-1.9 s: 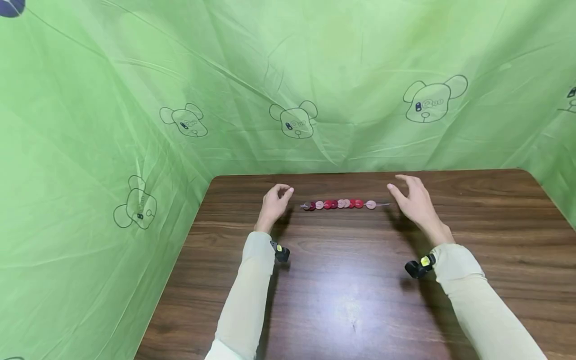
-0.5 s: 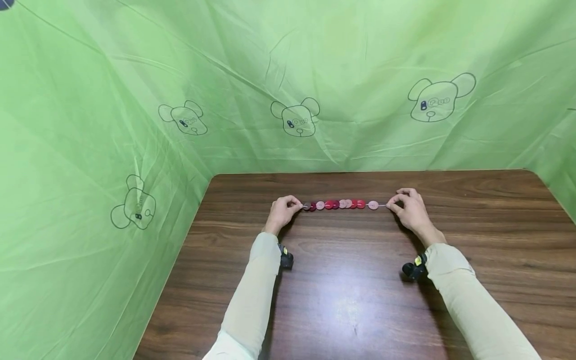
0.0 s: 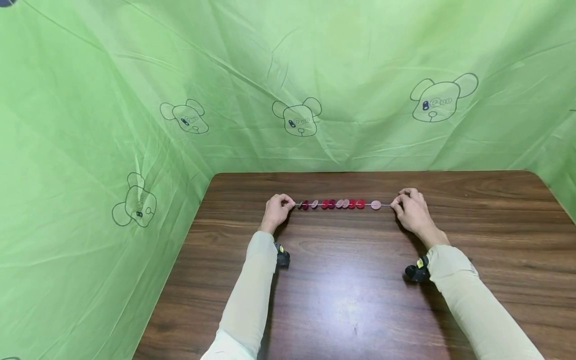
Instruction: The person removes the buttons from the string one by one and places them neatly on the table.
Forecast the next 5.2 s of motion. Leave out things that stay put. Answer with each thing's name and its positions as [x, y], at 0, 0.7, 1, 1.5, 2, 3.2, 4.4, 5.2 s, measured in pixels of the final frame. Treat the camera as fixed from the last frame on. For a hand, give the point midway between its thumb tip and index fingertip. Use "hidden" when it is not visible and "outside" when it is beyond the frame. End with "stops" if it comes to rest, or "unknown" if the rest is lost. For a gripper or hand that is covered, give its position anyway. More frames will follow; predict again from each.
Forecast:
right hand: [395, 206] [396, 207] [397, 207] [396, 207] [394, 205] [379, 202] [370, 206] [375, 207]

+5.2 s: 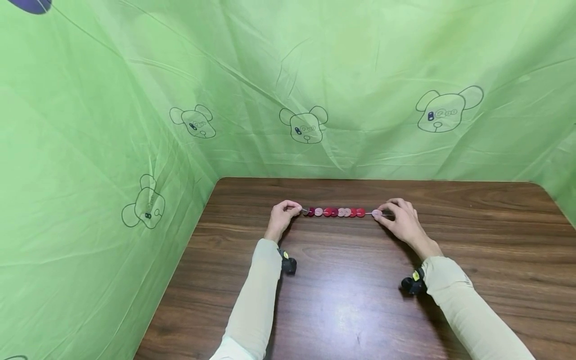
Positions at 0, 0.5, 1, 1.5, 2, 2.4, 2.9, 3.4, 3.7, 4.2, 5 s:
pink button: [377, 214] [384, 213] [387, 214] [387, 213] [390, 214] [394, 213] [401, 208] [399, 202] [390, 202] [371, 204] [351, 211]
right hand: [378, 214] [386, 213] [389, 214] [389, 214] [392, 214] [396, 214] [403, 209] [402, 204] [392, 204] [373, 206] [351, 214]

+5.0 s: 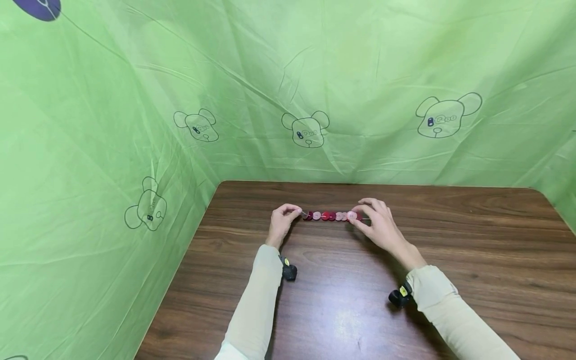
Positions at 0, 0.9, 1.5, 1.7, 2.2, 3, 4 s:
pink button: [352, 215] [338, 232] [335, 238] [334, 239] [332, 238] [326, 238] [326, 238]
right hand: [352, 218] [337, 233] [334, 239] [333, 240] [331, 241] [325, 240] [325, 239]

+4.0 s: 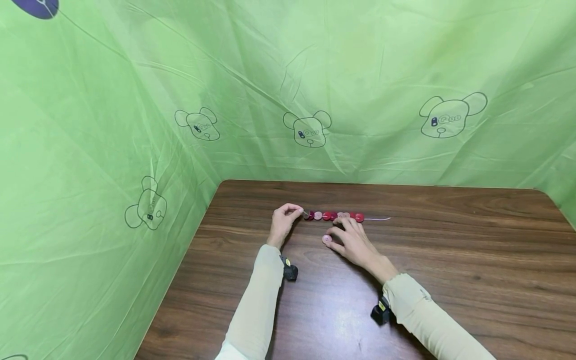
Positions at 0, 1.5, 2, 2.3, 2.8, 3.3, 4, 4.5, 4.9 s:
right hand: [326, 240] [344, 225] [349, 222] [353, 221] [358, 218] [358, 218] [360, 219] stops

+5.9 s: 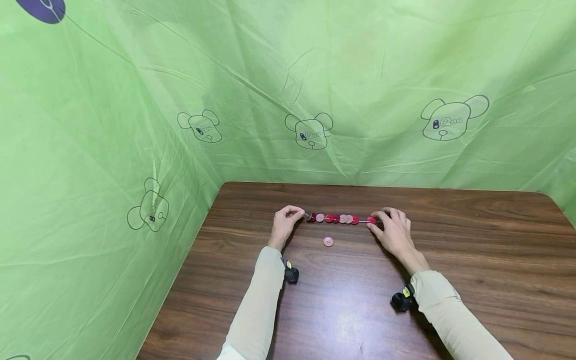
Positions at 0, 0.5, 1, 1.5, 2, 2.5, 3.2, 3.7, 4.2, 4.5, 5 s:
red button: [372, 220] [375, 220] [380, 221] [384, 220] [389, 220] [394, 220] [398, 220] [406, 217] [408, 211] [406, 207] [393, 206]
right hand: [370, 222] [375, 221] [380, 222] [385, 221] [389, 221] [393, 221] [400, 220] [407, 218] [409, 212] [406, 209] [392, 208]

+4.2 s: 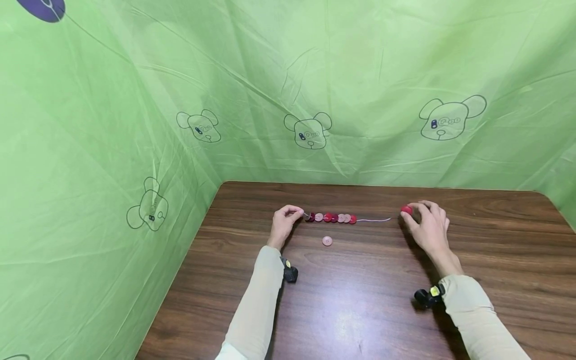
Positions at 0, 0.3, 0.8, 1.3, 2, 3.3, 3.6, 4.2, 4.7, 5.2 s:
red button: [407, 210] [405, 206] [391, 205] [377, 207] [360, 215] [336, 236] [333, 240] [328, 249] stops
right hand: [408, 211] [404, 208] [391, 207] [377, 209] [360, 216] [335, 239] [331, 243] [325, 250] stops

